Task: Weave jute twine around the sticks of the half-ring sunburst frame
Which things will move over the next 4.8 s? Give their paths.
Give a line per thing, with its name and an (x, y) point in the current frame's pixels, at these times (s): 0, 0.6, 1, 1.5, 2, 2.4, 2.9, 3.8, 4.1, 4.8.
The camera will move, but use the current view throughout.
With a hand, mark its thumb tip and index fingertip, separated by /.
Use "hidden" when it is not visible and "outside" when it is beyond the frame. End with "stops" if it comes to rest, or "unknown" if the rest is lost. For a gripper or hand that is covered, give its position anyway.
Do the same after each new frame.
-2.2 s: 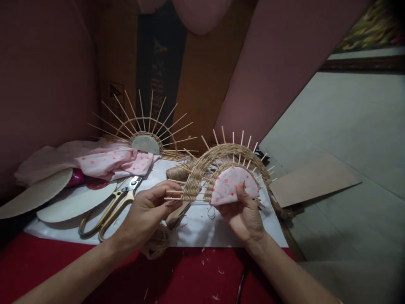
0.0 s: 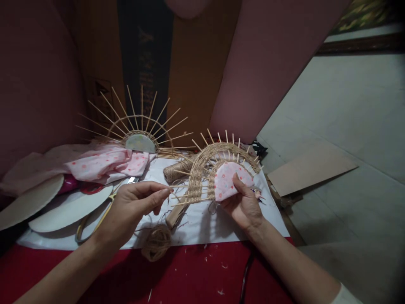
woven sunburst frame with pink dotted fabric center: (226, 170) (220, 173) (221, 172) (215, 178) (217, 179) (216, 179) (214, 183) (209, 194) (207, 202) (210, 202)
left hand: (170, 194)/(171, 195) (180, 198)/(169, 207) (171, 192)/(174, 197) (175, 204)/(171, 206) (174, 198)/(174, 202) (181, 202)/(175, 210) (169, 192)/(157, 203) (168, 199)/(167, 201) (167, 195)/(164, 198) (172, 197)/(173, 198)
right hand: (232, 175)/(230, 173) (230, 180)/(227, 177) (229, 179)/(229, 176) (221, 185)/(219, 181) (225, 183)/(221, 179) (226, 185)/(220, 182) (223, 189)/(218, 187) (217, 197)/(212, 194) (219, 203)/(211, 199) (225, 200)/(215, 197)

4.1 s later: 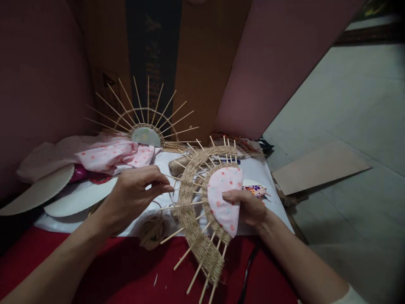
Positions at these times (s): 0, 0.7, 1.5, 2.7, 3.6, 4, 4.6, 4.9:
woven sunburst frame with pink dotted fabric center: (211, 196) (215, 196) (214, 197) (213, 207) (211, 209) (209, 209) (205, 214) (205, 217)
left hand: (173, 187)/(170, 190) (178, 189)/(179, 190) (164, 178)/(167, 181) (168, 188)/(168, 188) (168, 180)/(156, 189) (167, 180)/(169, 185) (172, 188)/(174, 189) (167, 187)/(167, 187)
right hand: (224, 197)/(216, 193) (230, 194)/(220, 191) (230, 198)/(218, 193) (233, 210)/(224, 209) (230, 213)/(228, 215) (226, 213)/(231, 214) (223, 221)/(225, 219) (228, 225)/(224, 222)

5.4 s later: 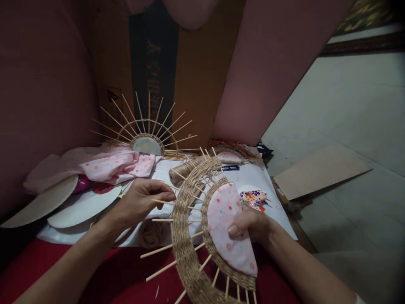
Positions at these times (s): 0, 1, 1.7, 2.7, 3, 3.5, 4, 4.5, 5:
woven sunburst frame with pink dotted fabric center: (209, 224) (206, 224) (204, 220) (294, 129) (304, 128) (289, 129) (287, 130) stops
small ball of jute twine: (152, 233) (152, 233) (152, 233) (152, 233) (152, 233) (152, 233) (194, 220) (183, 210) (169, 194)
left hand: (174, 196)/(174, 199) (165, 183)/(166, 184) (176, 188)/(182, 190) (167, 109)/(163, 94) (147, 93)/(141, 86) (179, 178)/(179, 173) (194, 217)/(199, 218) (171, 203)/(177, 208) (170, 193)/(173, 192)
right hand: (234, 233)/(225, 229) (231, 240)/(223, 233) (221, 230)/(222, 224) (279, 138)/(283, 137) (296, 137)/(300, 135) (275, 141)/(279, 139) (271, 142)/(278, 139) (271, 143)/(276, 142) (273, 144)/(278, 144)

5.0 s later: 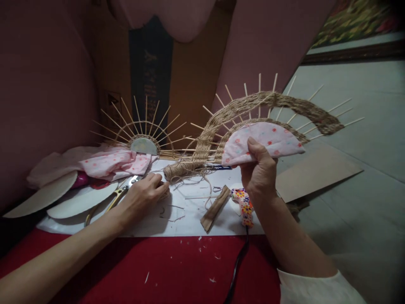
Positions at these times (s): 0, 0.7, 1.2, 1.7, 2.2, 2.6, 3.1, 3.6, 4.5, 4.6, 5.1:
small ball of jute twine: (162, 189) (163, 201) (157, 198) (153, 199) (149, 198) (158, 199) (157, 198) (159, 196) (159, 194) (160, 194) (161, 190)
left hand: (163, 189)/(166, 189) (159, 196)/(162, 193) (141, 196)/(148, 206) (145, 192)/(160, 192) (142, 196)/(147, 201) (154, 196)/(164, 193) (155, 202)/(164, 200) (160, 196)/(161, 195) (155, 191)/(160, 189) (156, 191)/(157, 192) (158, 186)/(159, 184)

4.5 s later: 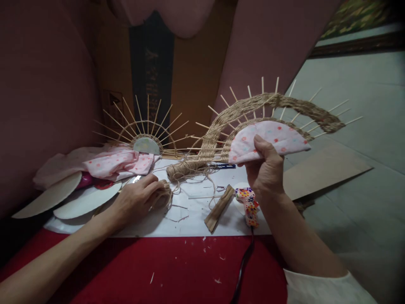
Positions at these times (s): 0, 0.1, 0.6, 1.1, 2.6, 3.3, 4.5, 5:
woven sunburst frame with pink dotted fabric center: (266, 126) (265, 126) (266, 126) (267, 125) (272, 123) (272, 124) (294, 118) (300, 115)
small ball of jute twine: (163, 194) (163, 194) (164, 191) (164, 192) (166, 190) (162, 188) (163, 207) (163, 207)
left hand: (158, 191)/(163, 189) (159, 191)/(160, 192) (161, 186)/(162, 184) (161, 187)/(169, 184) (162, 183)/(162, 183) (159, 205)/(169, 201) (146, 108)/(143, 107) (156, 140)/(157, 137)
right hand: (256, 137)/(259, 139) (256, 137)/(260, 138) (257, 136)/(261, 138) (258, 136)/(265, 135) (262, 134)/(268, 135) (261, 135)/(268, 134) (282, 130)/(292, 127) (288, 129)/(303, 125)

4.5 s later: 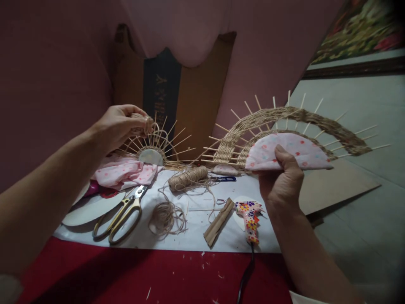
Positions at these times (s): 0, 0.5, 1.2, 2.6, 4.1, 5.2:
woven sunburst frame with pink dotted fabric center: (285, 138) (289, 136) (240, 150) (231, 162) (216, 193) (212, 203)
left hand: (155, 126)/(153, 124) (161, 152)/(163, 150) (179, 169)/(187, 165) (194, 161)/(197, 147) (185, 158)/(180, 164) (179, 156)/(175, 160)
right hand: (275, 148)/(284, 145) (280, 147)/(294, 144) (243, 158)/(243, 160) (225, 179)/(225, 170) (234, 199)/(226, 193) (230, 204)/(224, 200)

